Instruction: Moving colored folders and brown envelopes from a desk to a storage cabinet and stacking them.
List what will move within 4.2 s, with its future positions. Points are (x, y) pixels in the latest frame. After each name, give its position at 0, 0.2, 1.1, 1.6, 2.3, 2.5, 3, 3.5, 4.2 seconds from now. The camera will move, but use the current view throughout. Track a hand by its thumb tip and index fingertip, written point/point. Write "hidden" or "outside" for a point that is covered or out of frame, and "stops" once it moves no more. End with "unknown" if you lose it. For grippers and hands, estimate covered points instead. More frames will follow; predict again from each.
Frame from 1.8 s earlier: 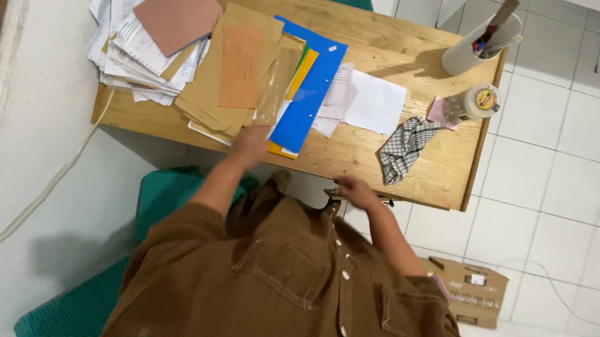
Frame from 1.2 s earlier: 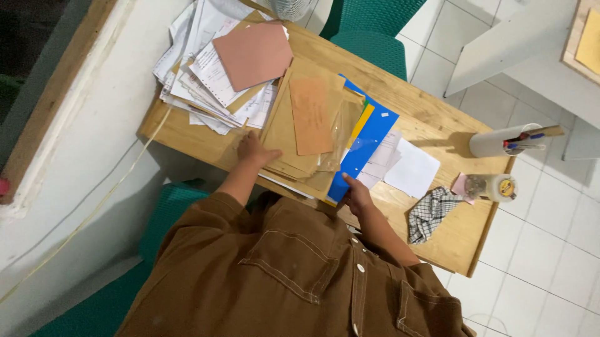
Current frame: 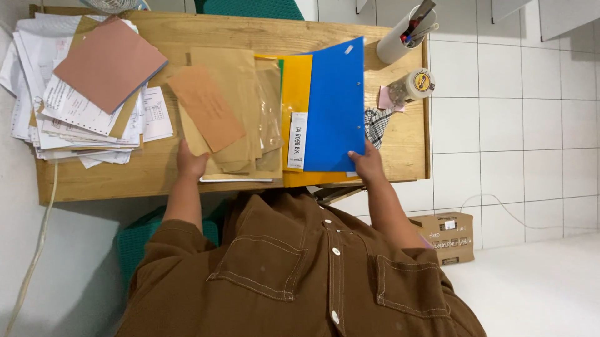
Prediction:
blue folder: (336, 108) (351, 102) (276, 111) (272, 87) (459, 163) (489, 179) (543, 191) outside outside
yellow folder labeled KT: (319, 178) (334, 178) (232, 167) (197, 70) (405, 132) (410, 124) (494, 146) outside outside
stack of brown envelopes: (223, 110) (212, 107) (193, 115) (193, 115) (193, 115) (193, 115) (193, 115) hidden hidden
left hand: (210, 152)/(193, 139) (201, 147)/(183, 135) (243, 147)/(249, 147) (224, 139)/(225, 113) (385, 203)/(399, 174) (376, 207)/(387, 189) (490, 202)/(485, 184) outside outside
right hand: (346, 152)/(353, 140) (370, 155)/(379, 139) (319, 171)/(331, 143) (313, 173)/(322, 146) (445, 226)/(462, 210) (471, 227)/(490, 220) (506, 225)/(514, 222) outside outside

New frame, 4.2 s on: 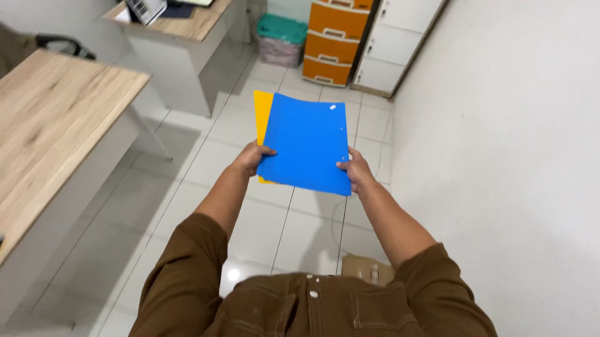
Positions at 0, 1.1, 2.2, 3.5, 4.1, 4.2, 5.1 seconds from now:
blue folder: (306, 143) outside outside outside stops
yellow folder labeled KT: (262, 122) outside outside outside outside outside outside
left hand: (277, 153)/(274, 136) outside outside outside outside outside outside
right hand: (335, 164)/(347, 146) (316, 11)/(327, 2) outside outside outside outside outside

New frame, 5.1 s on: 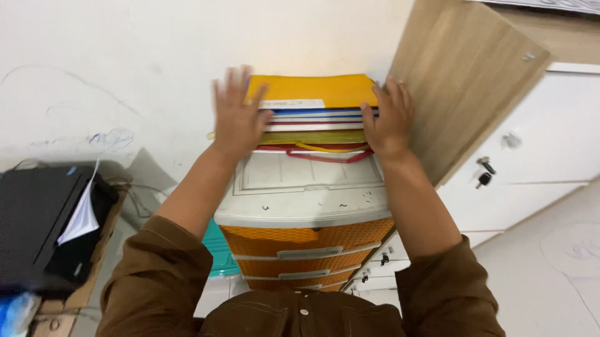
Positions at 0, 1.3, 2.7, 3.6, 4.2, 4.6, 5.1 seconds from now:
left hand: (274, 112)/(266, 86) outside unknown
right hand: (365, 102)/(374, 88) outside unknown

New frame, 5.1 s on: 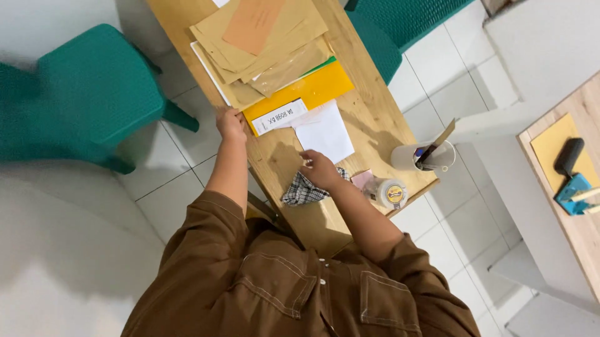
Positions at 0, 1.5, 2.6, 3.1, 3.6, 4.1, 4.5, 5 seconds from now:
green folder: (321, 66) (363, 108) outside outside outside outside outside outside
yellow folder marked Box: (300, 98) (335, 63) outside outside outside outside outside outside
left hand: (239, 107)/(233, 106) (290, 149)/(290, 156) outside outside outside outside outside outside
right hand: (299, 170)/(299, 154) (346, 158)/(356, 146) outside outside outside outside outside outside

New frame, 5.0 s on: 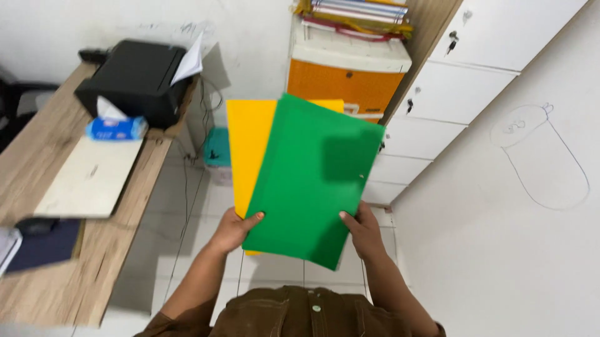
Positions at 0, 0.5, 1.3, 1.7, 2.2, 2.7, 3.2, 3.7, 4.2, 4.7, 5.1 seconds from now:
green folder: (314, 180) (335, 97) (363, 2) (352, 12) (352, 12) (352, 12) (352, 12) (352, 12) (352, 12) (352, 12) hidden
yellow folder marked Box: (249, 150) (283, 62) outside outside outside (374, 3) (352, 4) (347, 2) (349, 3) (349, 3) hidden
left hand: (268, 214)/(267, 214) (286, 94)/(290, 105) (211, 11)/(210, 6) outside outside outside (327, 2)/outside (328, 25)/outside (338, 37)/(337, 8) (343, 103)/(352, 90) (348, 198)/(372, 200)
right hand: (342, 213)/(346, 198) (362, 109)/(366, 102) outside/(375, 0) outside outside (418, 5)/(431, 4) (402, 5)/(400, 2) (400, 6)/(393, 9) (402, 16)/(408, 9) (411, 179)/(418, 179) (385, 306)/(396, 316)

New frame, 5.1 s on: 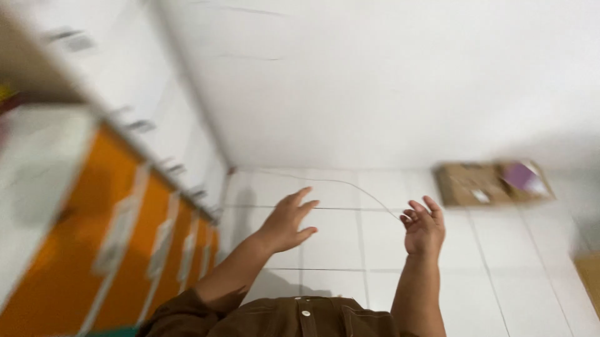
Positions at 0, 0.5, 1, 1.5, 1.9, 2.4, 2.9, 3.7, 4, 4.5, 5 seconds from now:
left hand: (314, 231)/(316, 203) (478, 226)/(484, 203) (533, 175)/(524, 161) outside outside outside outside outside outside outside outside
right hand: (417, 207)/(425, 199) outside outside outside outside outside outside outside outside outside outside

